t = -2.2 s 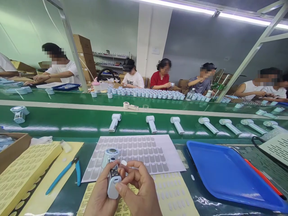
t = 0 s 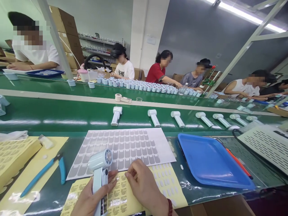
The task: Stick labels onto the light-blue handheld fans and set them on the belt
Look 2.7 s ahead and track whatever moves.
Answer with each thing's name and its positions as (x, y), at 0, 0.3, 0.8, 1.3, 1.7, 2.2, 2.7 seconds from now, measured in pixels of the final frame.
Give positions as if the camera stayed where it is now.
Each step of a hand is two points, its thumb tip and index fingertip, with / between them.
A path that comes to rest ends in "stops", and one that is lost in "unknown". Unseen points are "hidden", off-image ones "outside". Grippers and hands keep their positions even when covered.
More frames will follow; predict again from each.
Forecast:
light-blue handheld fan: (100, 177) (100, 178) (101, 177) (101, 178) (101, 178) (107, 174) (110, 167)
left hand: (114, 177)/(113, 172) (114, 178)/(112, 172) (114, 178)/(111, 172) (115, 177)/(112, 172) (115, 177)/(112, 172) (110, 163)/(112, 164) (107, 158)/(112, 156)
right hand: (129, 175)/(130, 178) (128, 178)/(129, 181) (127, 173)/(125, 177) (129, 172)/(128, 176) (129, 177)/(128, 179) (117, 190)/(117, 191) (113, 188)/(114, 189)

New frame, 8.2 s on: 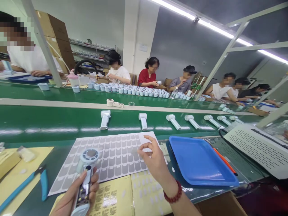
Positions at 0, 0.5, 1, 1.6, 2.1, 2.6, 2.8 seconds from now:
light-blue handheld fan: (86, 179) (93, 181) (93, 181) (95, 183) (88, 192) (89, 190) (99, 181)
left hand: (90, 177)/(94, 169) (98, 171)/(99, 168) (96, 171)/(99, 170) (97, 179)/(97, 174) (100, 194)/(100, 182) (103, 185)/(102, 178) (97, 171)/(101, 167)
right hand: (139, 150)/(143, 138) (95, 206)/(108, 168) (95, 204)/(106, 167) (89, 208)/(111, 160) (117, 190)/(118, 194) (117, 188)/(119, 190) (103, 199)/(107, 198)

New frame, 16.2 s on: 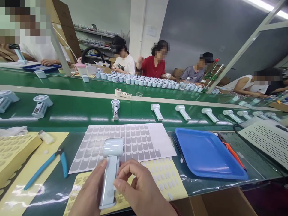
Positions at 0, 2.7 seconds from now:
light-blue handheld fan: (111, 171) (92, 103)
light-blue handheld fan: (42, 106) (82, 132)
left hand: (108, 159)/(113, 157) (83, 133)/(95, 136)
right hand: (115, 186)/(118, 187) (161, 151)/(159, 143)

